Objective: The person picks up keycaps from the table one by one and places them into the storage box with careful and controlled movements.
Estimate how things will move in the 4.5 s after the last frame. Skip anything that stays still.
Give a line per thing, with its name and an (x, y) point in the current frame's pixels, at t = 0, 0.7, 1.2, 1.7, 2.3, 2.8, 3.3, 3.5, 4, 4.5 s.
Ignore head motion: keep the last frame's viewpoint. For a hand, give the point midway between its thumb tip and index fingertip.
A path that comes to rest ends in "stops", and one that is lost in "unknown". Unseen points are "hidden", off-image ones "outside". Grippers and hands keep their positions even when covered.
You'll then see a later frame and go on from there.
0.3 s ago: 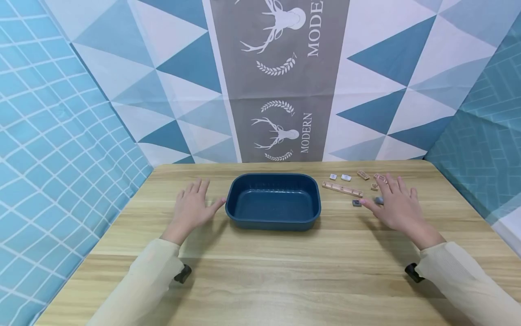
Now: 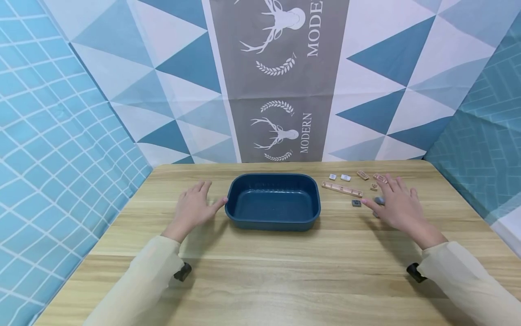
left hand: (212, 190) (216, 190) (215, 189) (218, 189) (219, 189) (222, 188) (223, 190) (223, 190) (225, 194) (224, 196)
right hand: (367, 187) (373, 191) (375, 196) (372, 198) (370, 196) (372, 197) (372, 203) (372, 206) (370, 209) (371, 212)

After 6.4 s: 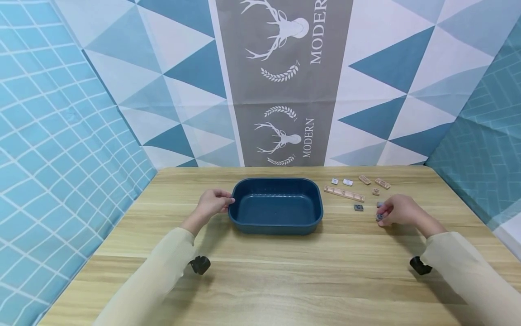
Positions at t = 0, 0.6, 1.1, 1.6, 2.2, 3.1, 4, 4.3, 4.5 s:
dark gray square keycap: (379, 217) (380, 218) (374, 216) (369, 214) (367, 212) (361, 212) (352, 208) (351, 206) (350, 205)
right hand: (378, 223) (379, 222) (373, 221) (368, 219) (366, 218) (359, 217) (352, 213) stops

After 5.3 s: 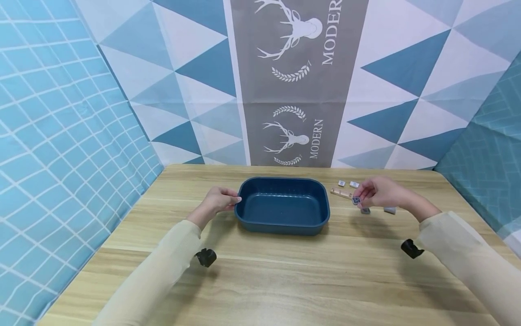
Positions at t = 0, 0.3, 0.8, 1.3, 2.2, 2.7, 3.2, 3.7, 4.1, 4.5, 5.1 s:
dark gray square keycap: (356, 200) (354, 200) (350, 196) (347, 194) (335, 187) (327, 186) (320, 187) (312, 189) (303, 193) (299, 194) (291, 192)
right hand: (355, 205) (352, 204) (348, 201) (345, 199) (334, 191) (327, 190) (319, 190) (312, 192) (303, 195) (298, 196) (289, 194)

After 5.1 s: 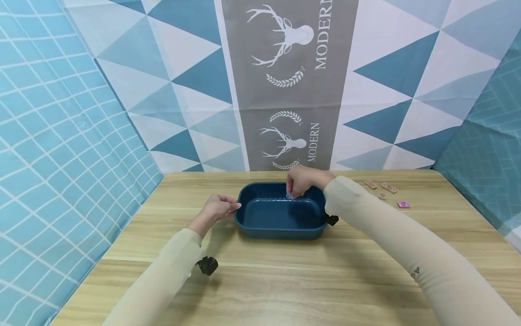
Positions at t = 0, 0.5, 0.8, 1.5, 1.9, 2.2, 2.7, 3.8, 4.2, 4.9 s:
right hand: (287, 198) (287, 198) (287, 198) (294, 197) (300, 194) (309, 190) (331, 194) (354, 201) (359, 207) (361, 215)

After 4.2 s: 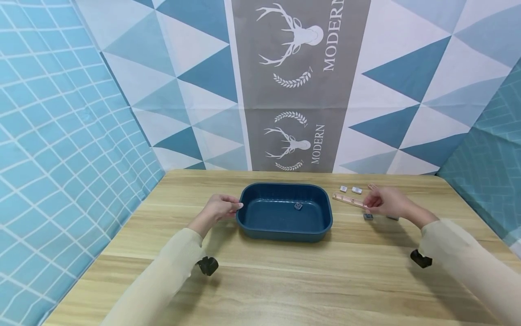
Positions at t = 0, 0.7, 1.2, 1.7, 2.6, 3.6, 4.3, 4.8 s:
dark gray square keycap: (368, 216) (367, 216) (367, 216) (369, 217) (367, 215) (364, 214) (361, 209) (360, 208)
right hand: (363, 210) (365, 218) (366, 220) (368, 223) (366, 220) (363, 218) (359, 213) (359, 212)

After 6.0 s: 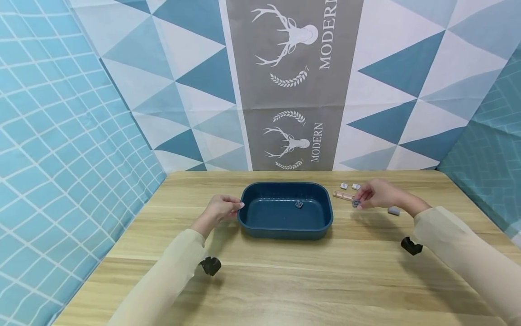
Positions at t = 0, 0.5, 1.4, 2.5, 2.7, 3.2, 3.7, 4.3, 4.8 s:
dark gray square keycap: (356, 203) (354, 201) (352, 197) (342, 189) (339, 187) (334, 189) (325, 190) (318, 191) (308, 195)
right hand: (355, 207) (353, 206) (351, 201) (341, 193) (337, 192) (332, 193) (325, 193) (316, 193) (307, 196)

